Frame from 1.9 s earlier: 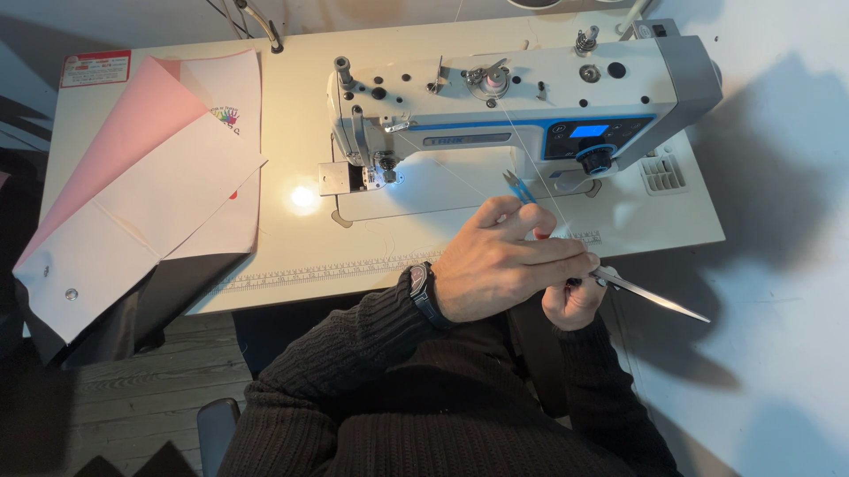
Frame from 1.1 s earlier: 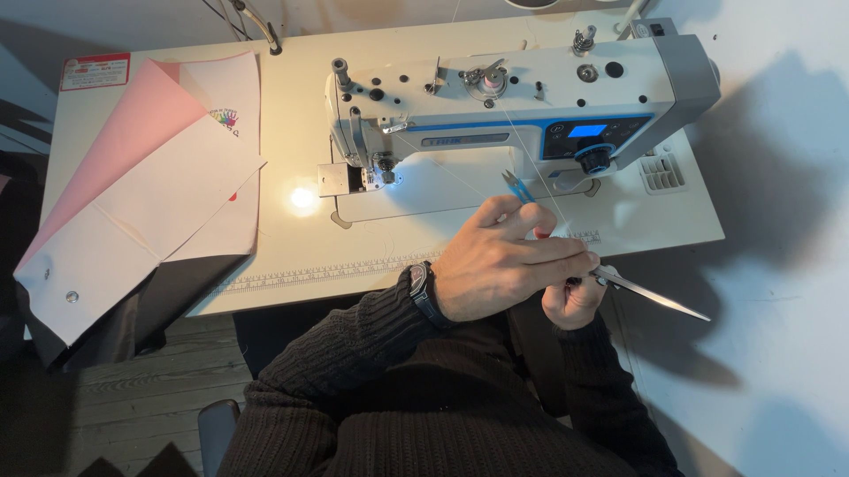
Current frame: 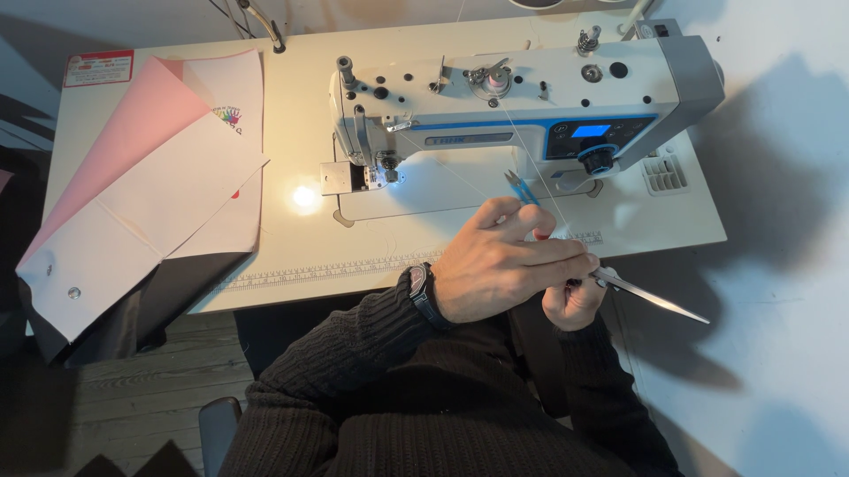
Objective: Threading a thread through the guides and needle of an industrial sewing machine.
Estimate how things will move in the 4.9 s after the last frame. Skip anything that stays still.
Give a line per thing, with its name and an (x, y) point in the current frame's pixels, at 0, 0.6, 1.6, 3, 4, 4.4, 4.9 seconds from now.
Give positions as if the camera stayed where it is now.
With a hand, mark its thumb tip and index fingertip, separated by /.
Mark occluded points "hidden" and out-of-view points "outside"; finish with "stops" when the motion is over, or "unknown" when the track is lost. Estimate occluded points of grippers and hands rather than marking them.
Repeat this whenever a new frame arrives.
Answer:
black-handled scissors: (614, 280) (615, 280) (592, 261) (479, 330) (504, 245) (592, 244) (626, 215)
thin pale pink thread: (550, 196) (550, 197) (518, 191) (464, 299) (454, 317) (428, 322) (428, 339)
left hand: (552, 275)/(590, 262) (551, 275)/(590, 263) (520, 289)/(531, 241) (465, 359)/(453, 344) (452, 343)/(439, 333) (409, 342)/(398, 338) (425, 345)/(414, 338)
right hand: (559, 264)/(557, 254) (560, 263)/(559, 251) (541, 266)/(542, 252) (496, 339)/(477, 310) (531, 291)/(506, 274) (610, 285)/(596, 245) (633, 258)/(640, 203)

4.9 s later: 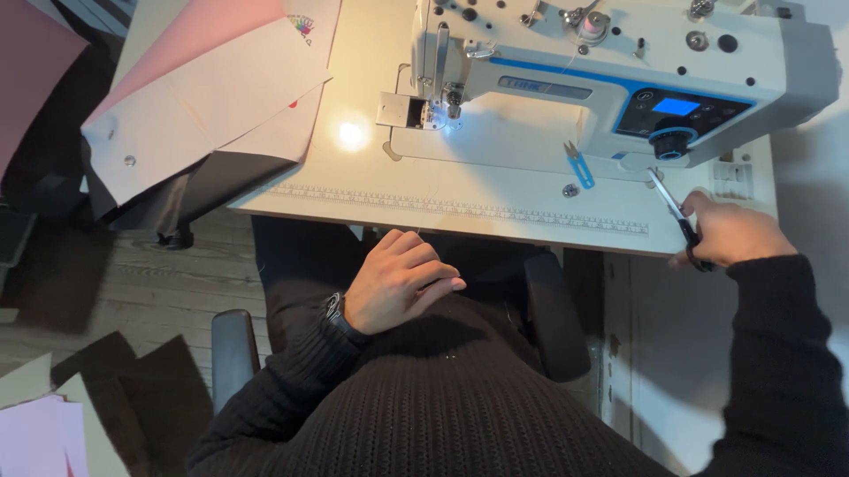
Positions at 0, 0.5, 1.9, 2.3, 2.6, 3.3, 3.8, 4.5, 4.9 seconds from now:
black-handled scissors: (681, 220) (733, 231) (649, 196) stops
thin pale pink thread: (463, 282) (468, 278) (466, 145) (463, 144) (449, 148) (462, 150) (505, 131) (451, 159) (438, 153)
left hand: (460, 287)/(449, 279) (465, 282)/(457, 272) (457, 272)/(451, 265) (454, 268)/(450, 260) (454, 269)/(450, 260) (450, 274)/(446, 263) (450, 277)/(445, 265) (447, 154)/(445, 152) (434, 140)/(436, 143)
right hand: (675, 266)/(696, 213) (731, 274)/(756, 271) (476, 143)/(466, 156) (468, 145)/(462, 155) (452, 152)/(445, 163) (462, 150)/(447, 156) (506, 132)/(491, 138) (433, 209)/(433, 213) (444, 203)/(442, 212)

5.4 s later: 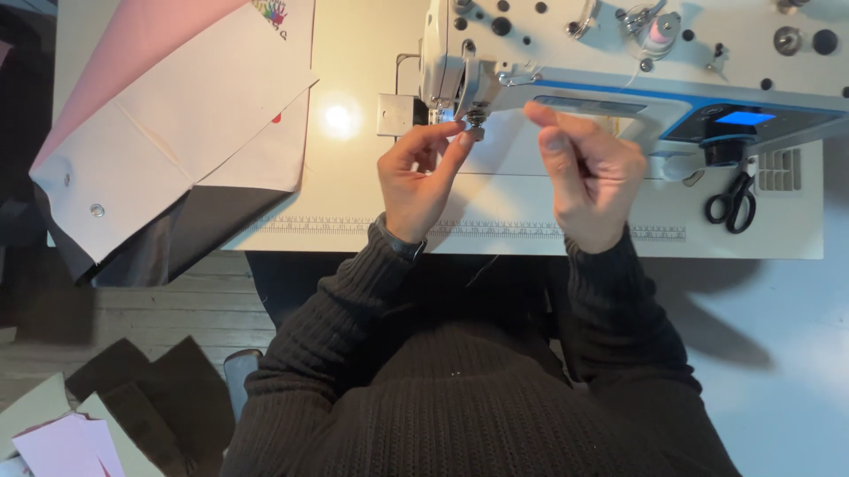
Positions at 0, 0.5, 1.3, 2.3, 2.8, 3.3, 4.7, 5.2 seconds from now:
thin pale pink thread: (501, 115) (511, 91) (499, 101) (515, 100) (495, 77) (489, 42) hidden hidden
left hand: (467, 138)/(467, 123) (466, 120)/(459, 120) (461, 121)/(458, 118) (462, 119)/(457, 119) (459, 115)/(457, 116) (455, 113)/(454, 112) (496, 320)/(455, 241) (484, 295)/(492, 259)
right hand: (545, 131)/(538, 111) (542, 81)/(554, 68) (529, 96)/(567, 106) (557, 87)/(612, 111) (525, 59)/(591, 77) (516, 21)/(587, 34) (506, 333)/(509, 313) unknown

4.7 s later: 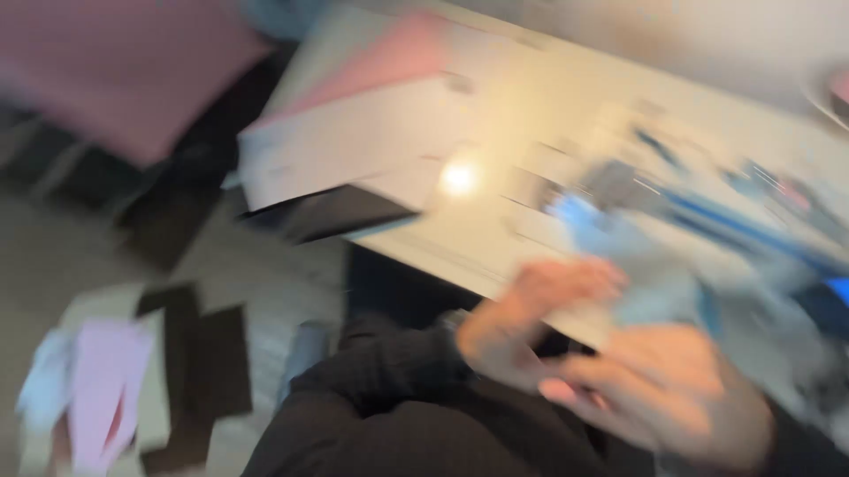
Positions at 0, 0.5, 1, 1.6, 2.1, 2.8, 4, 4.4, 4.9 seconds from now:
thin pale pink thread: hidden hidden hidden (581, 281) (563, 321) (594, 317) (844, 365) (712, 215) (658, 188)
left hand: (587, 372)/(596, 289) (560, 362)/(581, 337) (521, 400)/(526, 367) (511, 322)/(505, 297) (538, 338)/(558, 334) (580, 319)/(585, 306) (516, 325)/(539, 310) (422, 249)/(419, 229) (546, 201)/(548, 192)

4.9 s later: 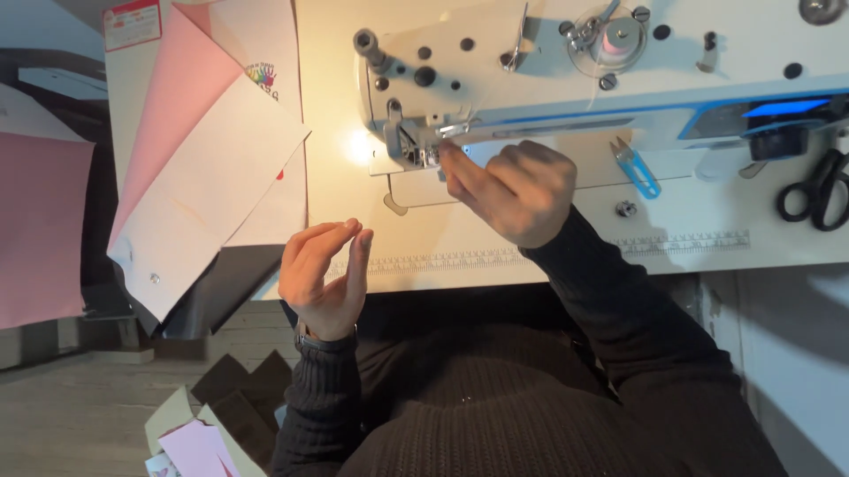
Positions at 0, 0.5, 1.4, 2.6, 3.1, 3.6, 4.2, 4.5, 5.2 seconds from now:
thin pale pink thread: (444, 143) (439, 146) (437, 143) (433, 153) (434, 150) (430, 152) (418, 148) (412, 153) (304, 172)
left hand: (364, 230)/(353, 226) (392, 202)/(382, 196) (396, 194)/(387, 190) (400, 194)/(380, 181) (386, 198)/(370, 193) (389, 190)/(376, 182) (393, 175)/(384, 164) (398, 170)/(396, 165) (202, 213)/(217, 202)
right hand: (454, 163)/(447, 143) (458, 160)/(447, 142) (451, 160)/(444, 143) (443, 173)/(446, 156) (443, 160)/(441, 147) (443, 166)/(441, 144) (431, 163)/(430, 144) (432, 160)/(431, 148) (487, 196)/(483, 180)

